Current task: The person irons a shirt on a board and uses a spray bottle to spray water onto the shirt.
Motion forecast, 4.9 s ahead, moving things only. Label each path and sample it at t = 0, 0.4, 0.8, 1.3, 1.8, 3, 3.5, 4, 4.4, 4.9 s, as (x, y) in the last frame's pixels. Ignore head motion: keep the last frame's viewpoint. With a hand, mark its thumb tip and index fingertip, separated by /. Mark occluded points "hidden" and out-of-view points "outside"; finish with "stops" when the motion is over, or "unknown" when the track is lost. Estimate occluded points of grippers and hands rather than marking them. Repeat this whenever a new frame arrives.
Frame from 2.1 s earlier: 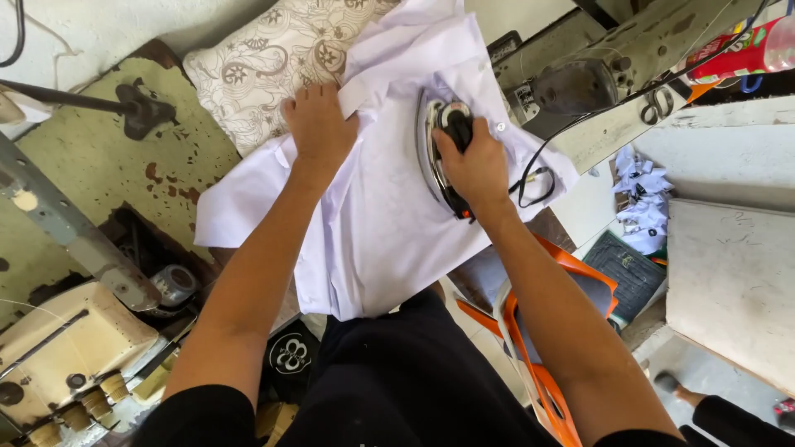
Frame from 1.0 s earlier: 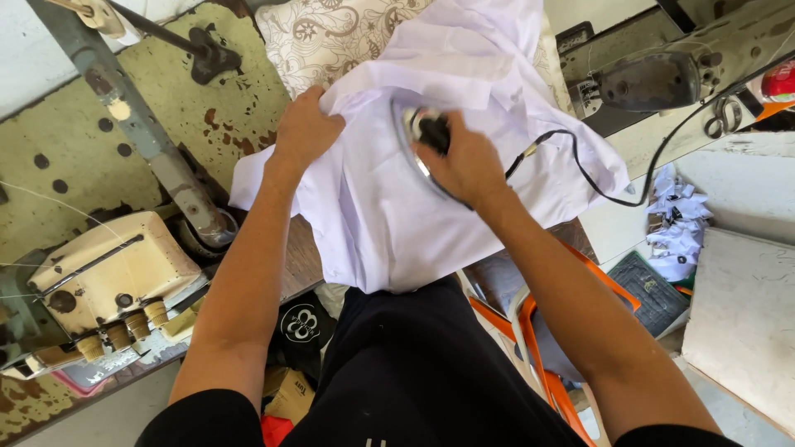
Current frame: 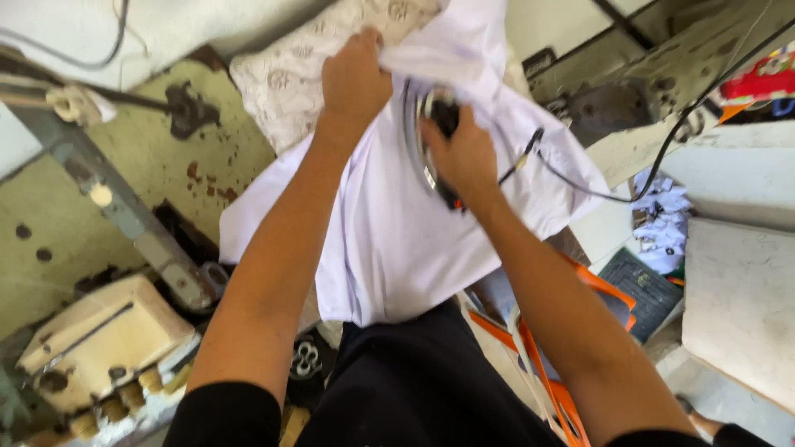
black and chrome clothes iron: (440, 143) (464, 153) (471, 156) (500, 153) (468, 170) (402, 109) (441, 176) (389, 231) (355, 213) (355, 213)
white button-up shirt: (404, 199) (413, 195) (413, 190) (413, 196) (408, 190) (392, 173) (398, 184) (396, 179) stops
left hand: (377, 72)/(378, 46) (430, 33)/(439, 7) (424, 44)/(438, 13) (420, 58)/(415, 33) (407, 44)/(407, 24) (314, 93)/(295, 83) (296, 194)/(286, 185) (284, 189)/(265, 186) (278, 179)/(262, 189) (271, 177)/(259, 188)
right hand: (423, 123)/(452, 119) (452, 131)/(480, 131) (461, 143)/(488, 139) (497, 125)/(516, 140) (455, 165)/(485, 156) (378, 101)/(410, 85) (423, 172)/(453, 158) (380, 246)/(401, 221) (345, 227)/(369, 203) (345, 227)/(369, 205)

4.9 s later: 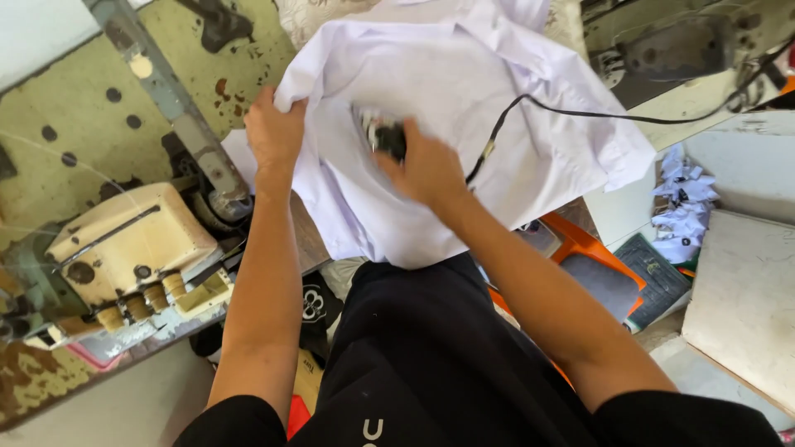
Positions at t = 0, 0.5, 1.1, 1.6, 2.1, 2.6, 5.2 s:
black and chrome clothes iron: (388, 143) (445, 119) (441, 130) (418, 180) (682, 213) (749, 110) (746, 115)
white button-up shirt: (429, 122) (412, 134) (419, 132) (420, 121) (420, 121) (420, 121) (464, 110)
left hand: (303, 100)/(289, 110) (304, 104)/(284, 99) (306, 99)/(293, 102) (326, 109)/(300, 74) (425, 161)/(420, 146) (452, 156)/(442, 133) outside
right hand: (376, 156)/(402, 137) (432, 111)/(461, 105) (445, 129)/(471, 117) (412, 197)/(426, 173) (711, 225)/(728, 220) (758, 130)/(787, 118) (536, 85)/(577, 58)

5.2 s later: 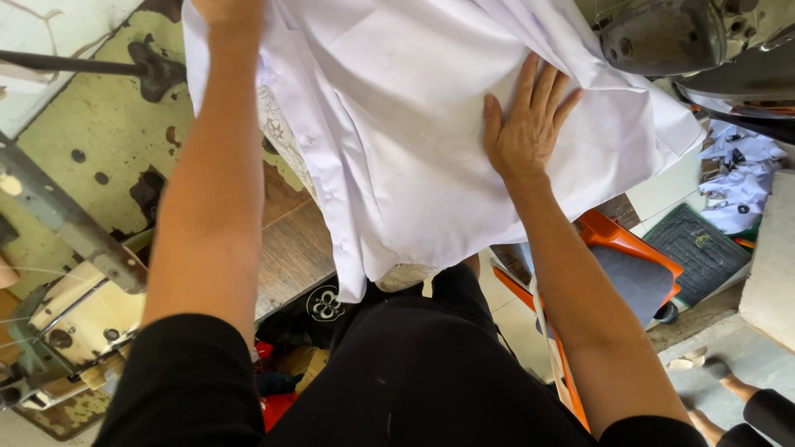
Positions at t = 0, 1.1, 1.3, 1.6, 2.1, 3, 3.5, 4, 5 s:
black and chrome clothes iron: (745, 97) (745, 97) (745, 97) (745, 97) (745, 97) (745, 97) (776, 94) (675, 217) (420, 219)
white button-up shirt: (422, 124) (444, 167) (420, 138) (417, 120) (397, 101) (405, 91) (405, 91) (405, 91) (444, 81)
left hand: outside (319, 191)/(274, 177) (304, 111)/(229, 102) (292, 99)/(281, 99) (292, 111)/(233, 98) (463, 250)/(457, 214) (485, 306)/(484, 292) (371, 249)/(326, 264) (323, 234)/(326, 240)
right hand: (491, 95)/(538, 55) (539, 245)/(554, 226) (500, 130)/(559, 67) (523, 5)/(535, 4) (443, 117)/(477, 61) (622, 237)/(661, 215) (774, 144)/outside (669, 231)/(701, 209) (410, 251)/(429, 223)

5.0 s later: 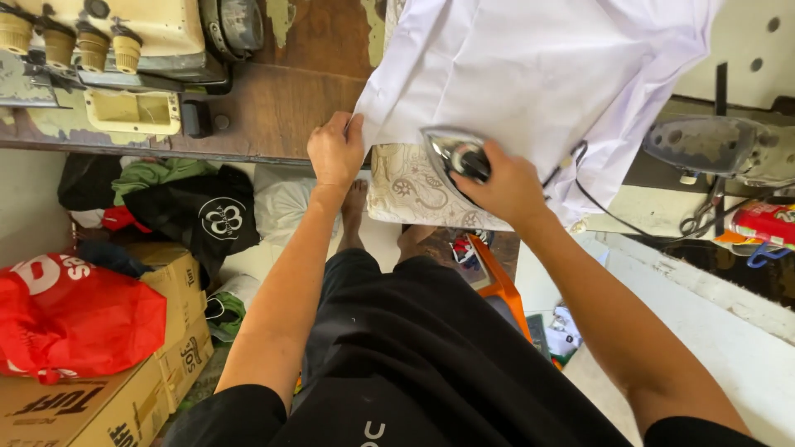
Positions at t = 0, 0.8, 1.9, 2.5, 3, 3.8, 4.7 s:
black and chrome clothes iron: (462, 161) (445, 151) (452, 132) (468, 105) (478, 181) (610, 298) (699, 241)
white button-up shirt: (534, 81) (520, 92) (522, 87) (517, 91) (504, 97) (517, 49) (511, 60)
left hand: (360, 119)/(353, 127) (357, 123)/(351, 131) (358, 124)/(351, 131) (354, 125)/(352, 135) (355, 124)/(350, 129) (359, 126)/(348, 126) (361, 147)/(348, 146)
right hand: (446, 177)/(481, 164) (436, 170)/(463, 151) (434, 152)/(466, 135) (459, 103)/(480, 93) (465, 185)/(498, 182) (617, 300)/(628, 298) (663, 269)/(687, 278)

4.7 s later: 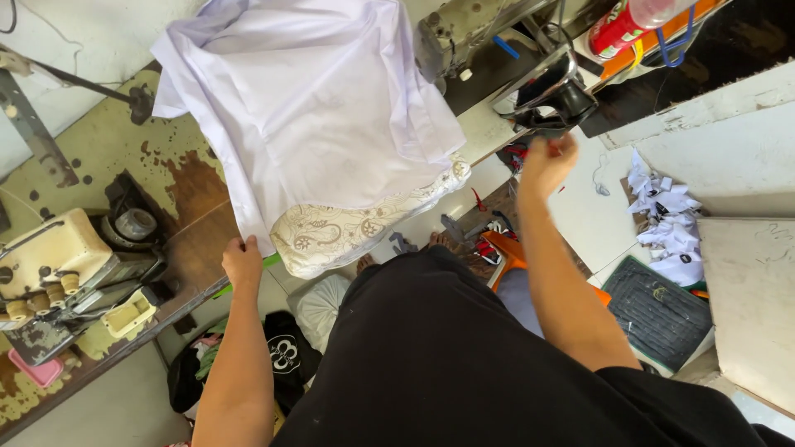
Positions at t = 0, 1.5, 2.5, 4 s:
white button-up shirt: (317, 112) (320, 128) (325, 150) (301, 145)
left hand: (254, 238)/(250, 244) (255, 154)/(248, 160) (209, 116)/(200, 102) (249, 255)/(246, 257)
right hand: (535, 145)/(564, 134) (308, 191)/(306, 159) (357, 187)/(374, 158) (361, 228)/(357, 210)

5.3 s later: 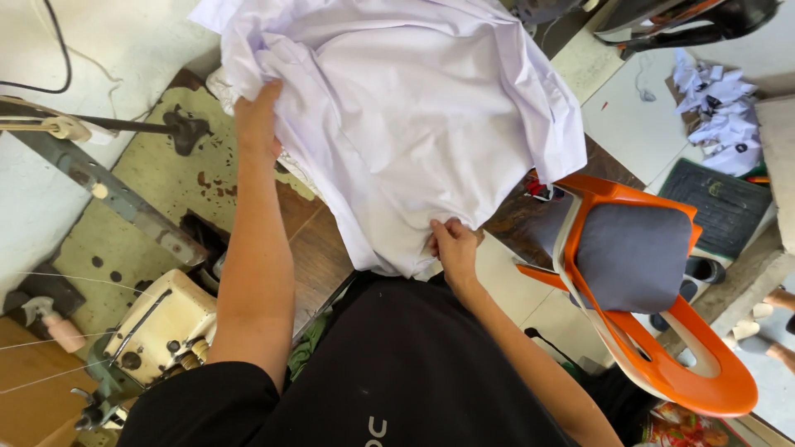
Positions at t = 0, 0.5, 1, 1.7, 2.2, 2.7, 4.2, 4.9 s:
black and chrome clothes iron: (683, 21) (683, 21) (683, 21) (633, 152) (414, 147) (427, 141) (420, 182) (425, 136)
white button-up shirt: (404, 124) (401, 134) (398, 130) (390, 139) (375, 146) (384, 139) (388, 156) (397, 149)
left hand: (280, 81)/(270, 80) (344, 201)/(311, 207) (334, 252)/(314, 250) (337, 250)/(308, 255) (325, 234)/(316, 237) (325, 232)/(321, 240) (319, 235)/(322, 245) (326, 230)/(320, 234)
right hand: (434, 220)/(438, 241) (497, 197)/(483, 208) (575, 177)/(582, 172) (635, 144)/(654, 134) (387, 141)/(413, 117) (408, 131)/(435, 117) (408, 184)/(427, 162) (406, 124)/(431, 105)

